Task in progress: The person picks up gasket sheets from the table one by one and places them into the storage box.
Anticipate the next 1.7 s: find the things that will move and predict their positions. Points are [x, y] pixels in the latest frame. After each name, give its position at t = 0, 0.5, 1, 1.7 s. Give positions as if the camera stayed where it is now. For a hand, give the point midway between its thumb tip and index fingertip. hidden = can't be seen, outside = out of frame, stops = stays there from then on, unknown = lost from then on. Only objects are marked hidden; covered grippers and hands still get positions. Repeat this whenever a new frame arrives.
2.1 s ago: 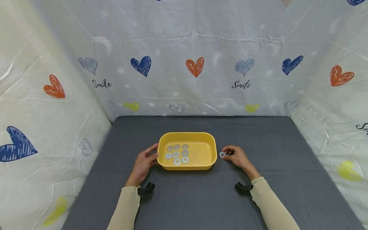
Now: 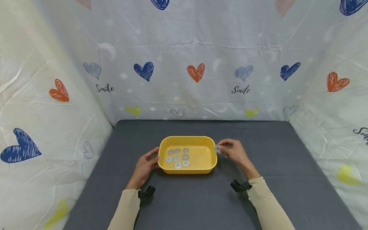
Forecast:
round silver gasket washer: [218, 149] [210, 144] [203, 144] [197, 146]
right hand: [206, 145] [200, 141] [193, 141] [187, 142]

